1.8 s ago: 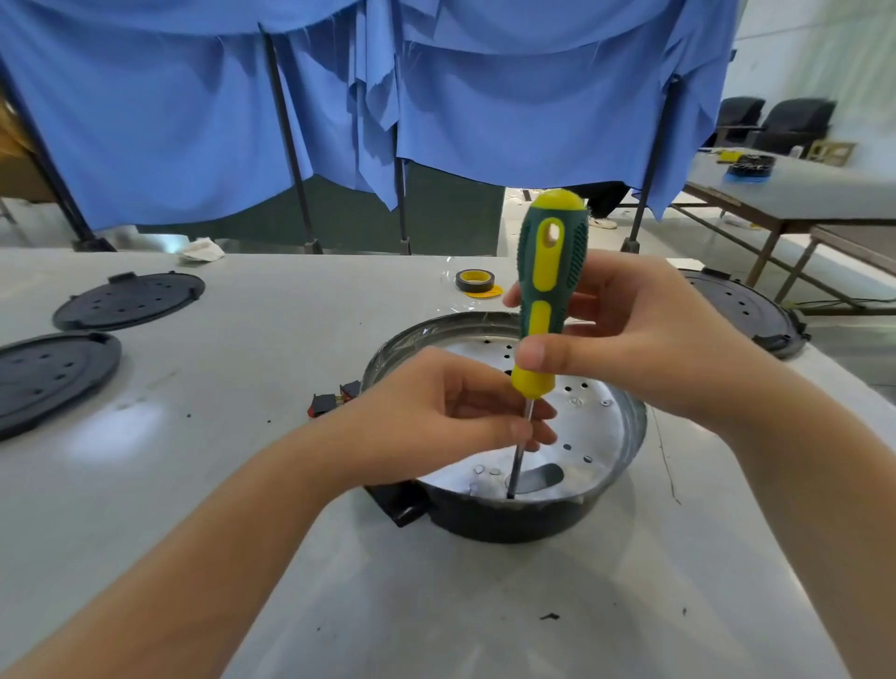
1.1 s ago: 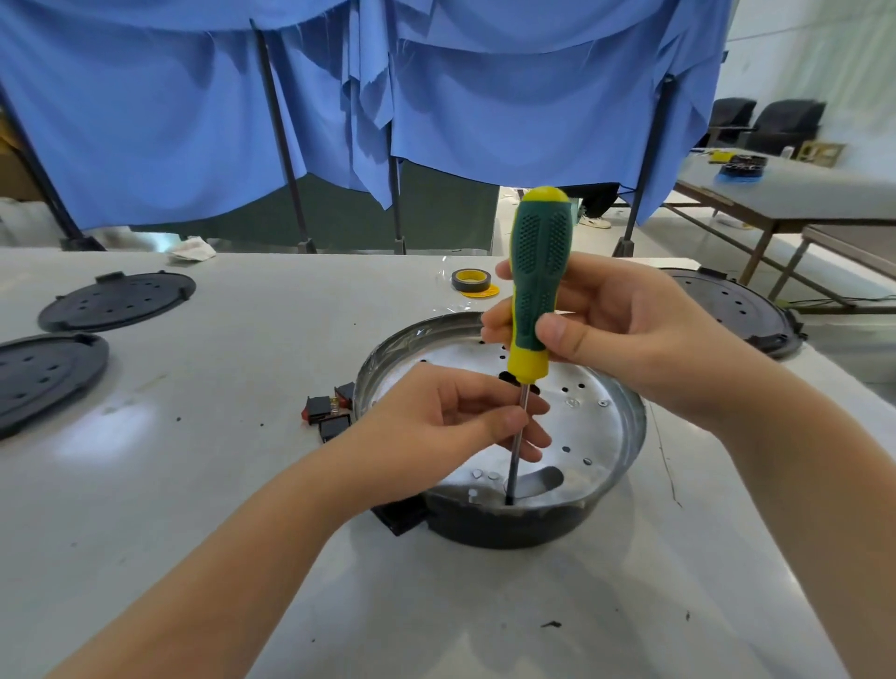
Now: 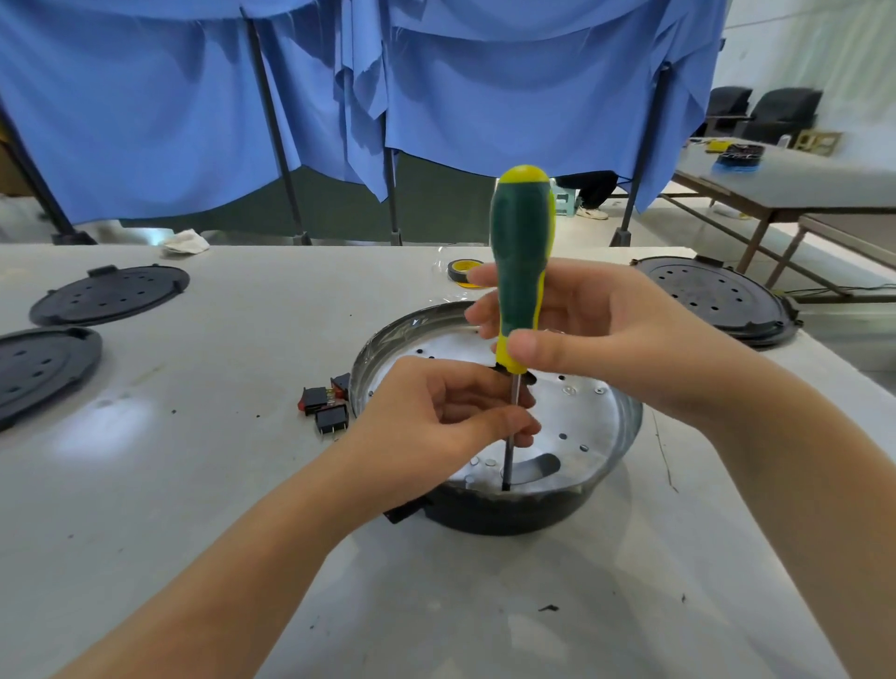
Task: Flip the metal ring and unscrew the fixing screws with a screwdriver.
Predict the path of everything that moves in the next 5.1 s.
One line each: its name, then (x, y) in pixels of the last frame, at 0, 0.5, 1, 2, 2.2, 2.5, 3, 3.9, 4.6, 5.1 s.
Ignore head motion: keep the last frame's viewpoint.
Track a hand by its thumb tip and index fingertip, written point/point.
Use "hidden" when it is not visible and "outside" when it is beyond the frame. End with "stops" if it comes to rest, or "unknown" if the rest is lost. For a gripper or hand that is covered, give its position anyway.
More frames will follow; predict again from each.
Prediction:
left hand: (525, 420)/(534, 409) (531, 423)/(528, 409) (541, 427)/(518, 412) (535, 412)/(533, 406) (523, 415)/(540, 408) (549, 430)/(523, 414) (524, 420)/(531, 408) (527, 419)/(535, 401) (525, 413)/(544, 397) (528, 410)/(538, 407)
right hand: (502, 346)/(472, 281) (497, 346)/(473, 281) (500, 348)/(476, 294) (510, 351)/(479, 286) (493, 354)/(478, 287) (495, 354)/(472, 285) (499, 351)/(474, 286) (508, 356)/(480, 291) (521, 349)/(483, 301) (522, 354)/(474, 280)

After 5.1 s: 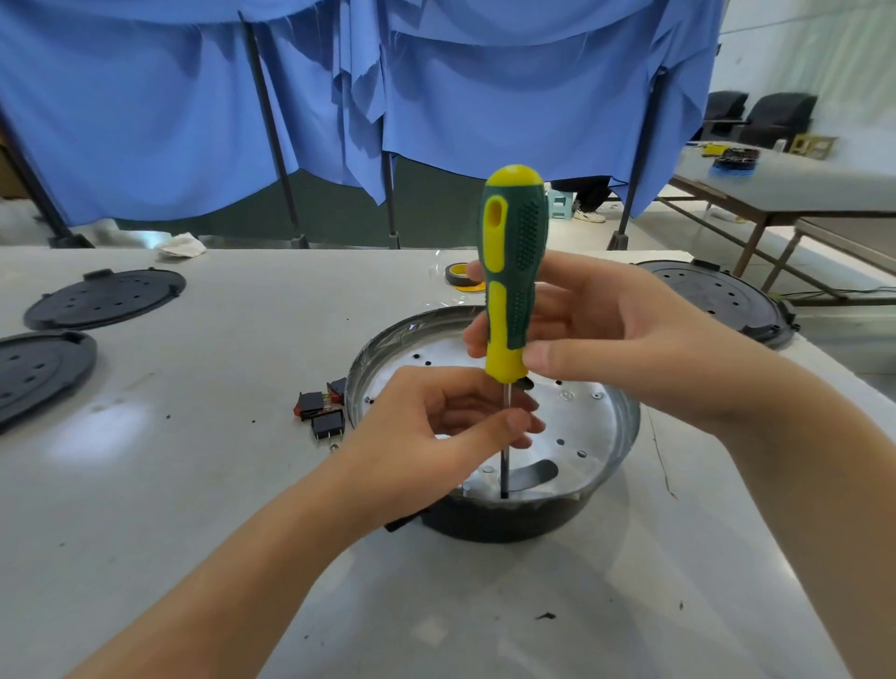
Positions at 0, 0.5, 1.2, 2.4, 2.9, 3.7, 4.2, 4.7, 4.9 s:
green and yellow screwdriver: (508, 311) (519, 307) (578, 353) (559, 429) (561, 433) (556, 434) (557, 432) (551, 442) (562, 412)
black metal ring housing with silver plate: (493, 423) (493, 423) (489, 419) (490, 399) (490, 399) (490, 398) (491, 398) (510, 414) (510, 413)
left hand: (525, 416)/(535, 413) (535, 405)/(532, 401) (492, 535)/(479, 498) (474, 558)/(441, 530) unknown
right hand: (519, 360)/(470, 286) (517, 335)/(484, 263) (532, 413)/(527, 390) (538, 479)/(554, 452) (540, 486)/(552, 457) (538, 484)/(561, 468) (539, 484)/(559, 461) (506, 493)/(540, 478) (515, 451)/(554, 448)

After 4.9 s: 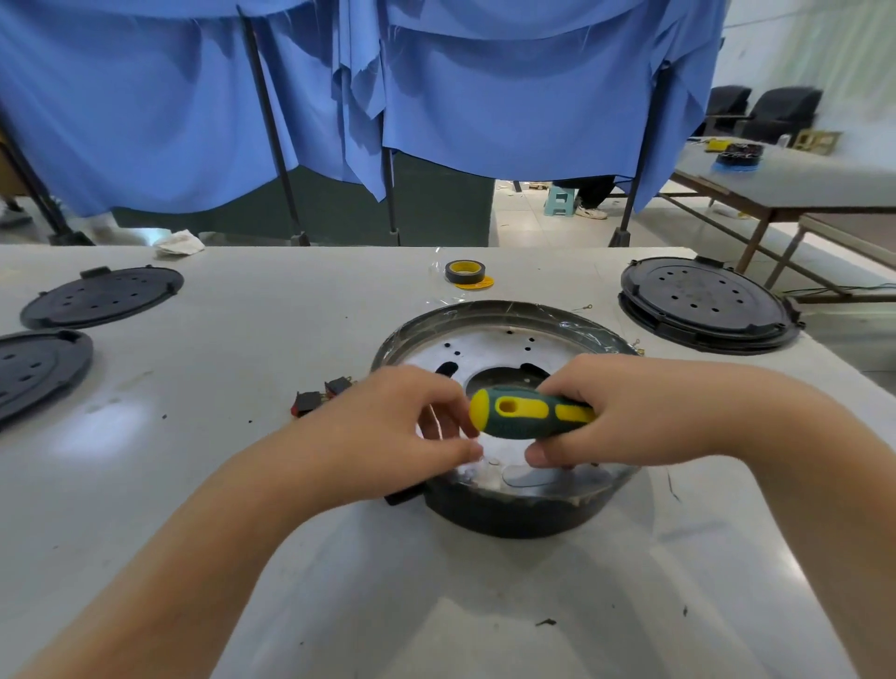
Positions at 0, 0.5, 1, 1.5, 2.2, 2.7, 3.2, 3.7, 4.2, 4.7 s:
green and yellow screwdriver: (563, 414) (567, 414) (563, 412) (559, 411) (560, 412) (557, 410) (556, 414) (555, 413) (572, 359) (626, 364)
long silver screw: hidden hidden hidden hidden hidden (496, 475) (343, 398) (358, 438) hidden hidden
left hand: (489, 442)/(481, 445) (493, 468)/(499, 467) (514, 481)/(518, 488) (517, 479)/(515, 487) (518, 480)/(521, 485) (501, 450)/(517, 461) (361, 379)/(374, 377) (335, 453)/(349, 458) (459, 404)/(460, 412) (583, 514)/(584, 499)
right hand: (515, 454)/(555, 451) (532, 444)/(560, 432) (527, 440)/(564, 435) (525, 440)/(563, 437) (524, 441)/(558, 438) (521, 440)/(557, 439) (520, 441)/(550, 437) (522, 443)/(559, 440) (523, 389)/(546, 387) (592, 394)/(611, 390)

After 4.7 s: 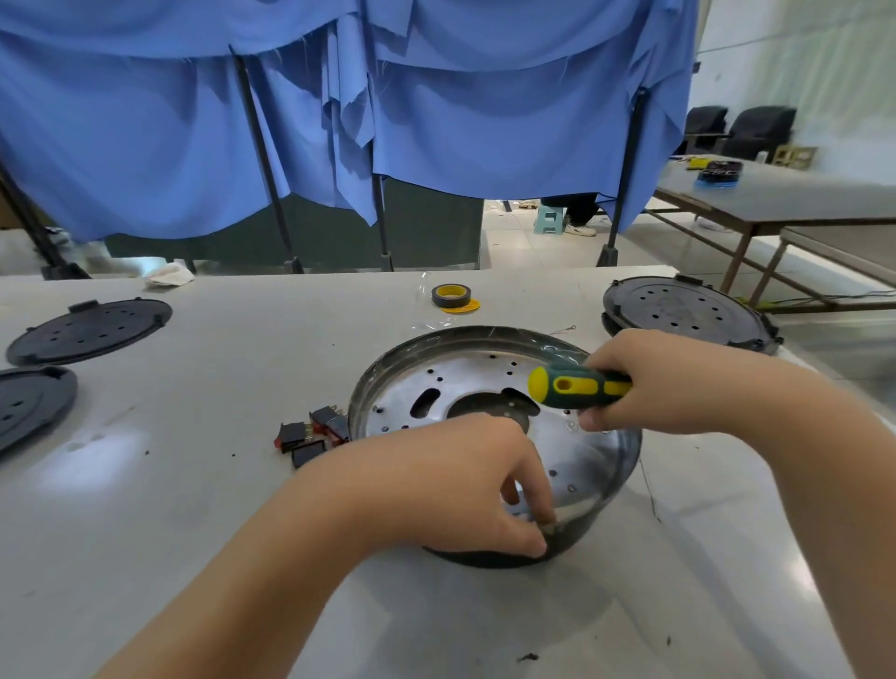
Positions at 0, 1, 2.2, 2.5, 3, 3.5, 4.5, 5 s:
green and yellow screwdriver: (602, 388) (601, 431) (593, 326) (596, 314) (561, 320) (555, 329) (557, 323) (534, 336)
black metal ring housing with silver plate: (494, 442) (471, 441) (475, 422) (477, 433) stops
left hand: (560, 543)/(562, 527) (544, 506)/(518, 466) (539, 459)/(532, 475) (525, 477)/(532, 471) (509, 489)/(531, 479) (531, 496)/(525, 500) (516, 489)/(516, 473) (514, 487)/(505, 476)
right hand: (570, 419)/(589, 414) (567, 494)/(574, 467) (562, 250)/(541, 271) (583, 250)/(555, 228) (554, 291)/(535, 255) (547, 299)/(528, 269) (545, 284)/(537, 267) (512, 320)/(514, 279)

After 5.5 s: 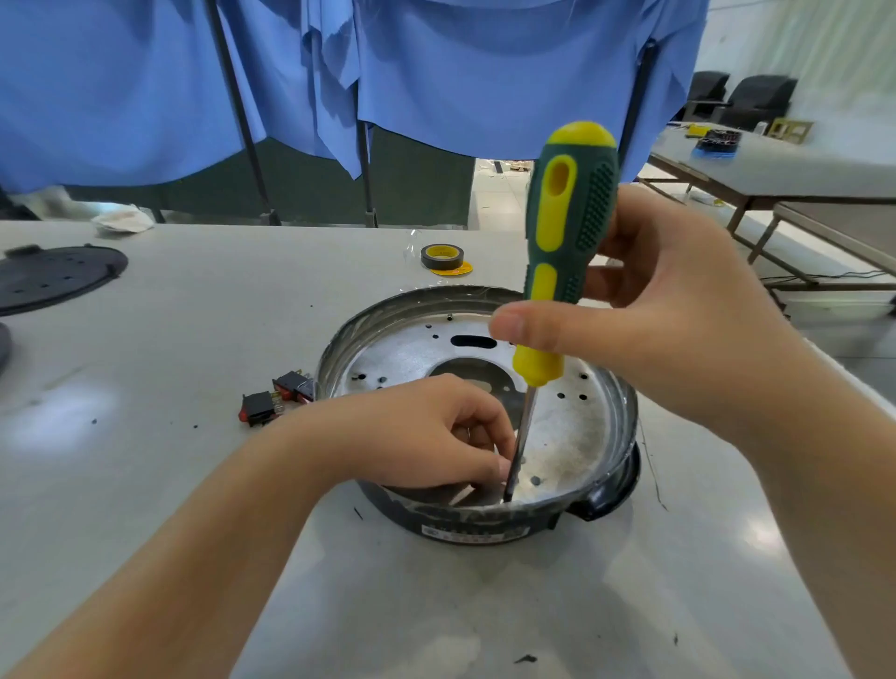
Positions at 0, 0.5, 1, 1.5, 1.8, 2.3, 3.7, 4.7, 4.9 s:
left hand: (519, 465)/(524, 465) (523, 493)/(539, 501) (536, 408)/(557, 400) (547, 400)/(569, 394) (535, 392)/(566, 387) (543, 418)/(548, 412) (534, 424)/(556, 409) (546, 434)/(535, 402) (535, 436)/(558, 416)
right hand: (490, 327)/(532, 261) (551, 378)/(522, 299) (543, 314)/(504, 265) (511, 323)/(500, 258) (548, 308)/(503, 237) (541, 322)/(498, 259) (542, 357)/(504, 246) (524, 349)/(503, 270) (540, 338)/(499, 242)

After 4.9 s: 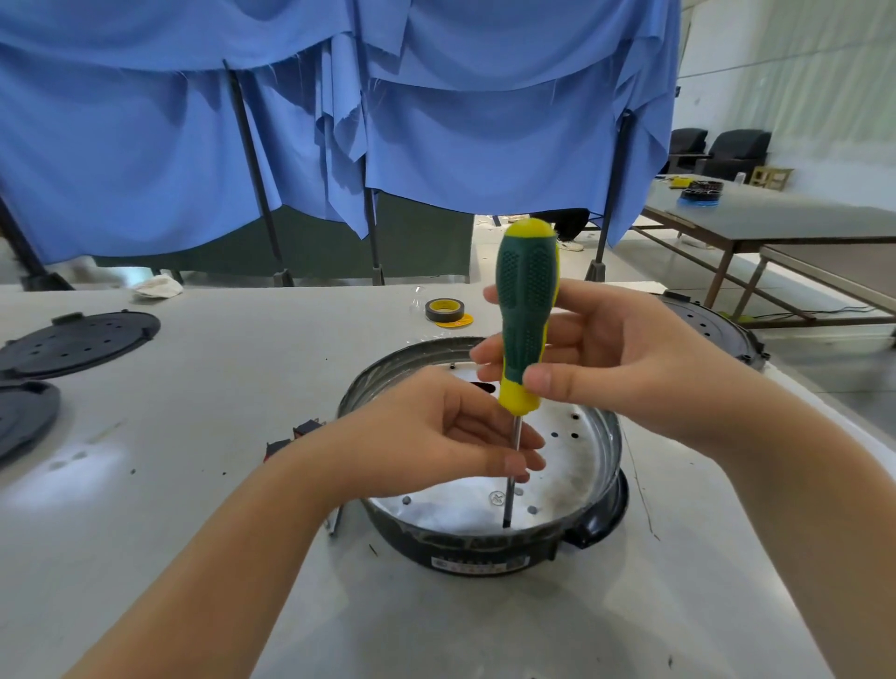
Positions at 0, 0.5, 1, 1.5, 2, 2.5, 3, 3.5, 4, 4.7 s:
left hand: (525, 467)/(544, 449) (527, 474)/(537, 451) (525, 481)/(515, 464) (525, 474)/(538, 469) (519, 477)/(540, 452) (531, 478)/(524, 457) (532, 476)/(531, 457) (525, 467)/(533, 454) (531, 474)/(543, 453) (535, 476)/(534, 452)
right hand: (520, 383)/(485, 307) (517, 389)/(490, 311) (504, 395)/(495, 339) (495, 398)/(479, 328) (525, 388)/(479, 324) (510, 368)/(490, 305) (514, 359)/(504, 287) (518, 351)/(502, 284) (511, 357)/(501, 283) (517, 365)/(500, 286)

